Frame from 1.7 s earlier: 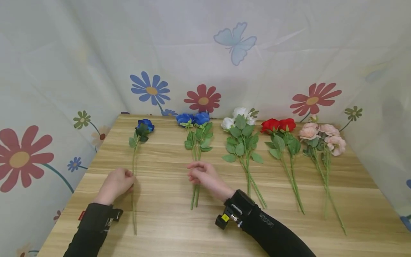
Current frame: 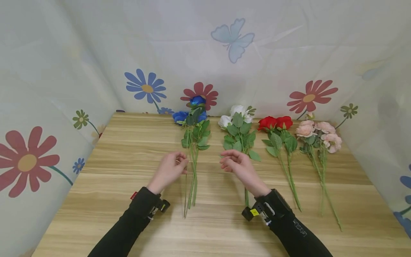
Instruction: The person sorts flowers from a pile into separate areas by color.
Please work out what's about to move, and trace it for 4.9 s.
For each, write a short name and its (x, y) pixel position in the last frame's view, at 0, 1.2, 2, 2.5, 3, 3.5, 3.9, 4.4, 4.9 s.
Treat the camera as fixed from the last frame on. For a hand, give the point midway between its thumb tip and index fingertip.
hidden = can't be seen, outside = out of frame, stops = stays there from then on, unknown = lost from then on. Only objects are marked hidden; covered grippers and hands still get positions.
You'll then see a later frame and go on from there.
single blue rose: (191, 131) (190, 141) (190, 141) (190, 141) hidden hidden hidden hidden hidden
bunch of blue roses: (195, 141) (195, 141) (195, 141) (192, 141) (192, 141) (192, 141) (185, 142) (179, 142) (178, 142)
bunch of white roses: (240, 138) (240, 138) (240, 138) (240, 138) (239, 138) (235, 139) (228, 140) stops
left hand: (192, 160) (197, 166) (194, 170) (194, 175) (195, 177) (194, 177) (183, 177) (180, 177) (178, 174)
right hand: (225, 156) (225, 157) (207, 173) (202, 174) (238, 158) (243, 168) (236, 166) (248, 158) (288, 164)

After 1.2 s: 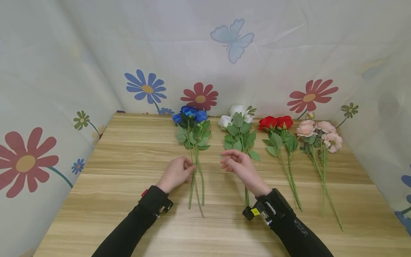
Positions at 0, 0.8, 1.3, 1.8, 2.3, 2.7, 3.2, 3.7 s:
bunch of blue roses: (195, 141) (195, 141) (192, 141) (192, 142) (193, 141) (186, 142) (179, 142) (178, 142)
bunch of white roses: (240, 138) (240, 138) (240, 138) (239, 138) (236, 139) (229, 140) stops
left hand: (197, 166) (195, 170) (194, 175) (195, 177) (194, 177) (184, 178) (180, 177) (178, 174)
right hand: (226, 157) (208, 173) (202, 175) (239, 158) (243, 168) (236, 166) (248, 158) (288, 163)

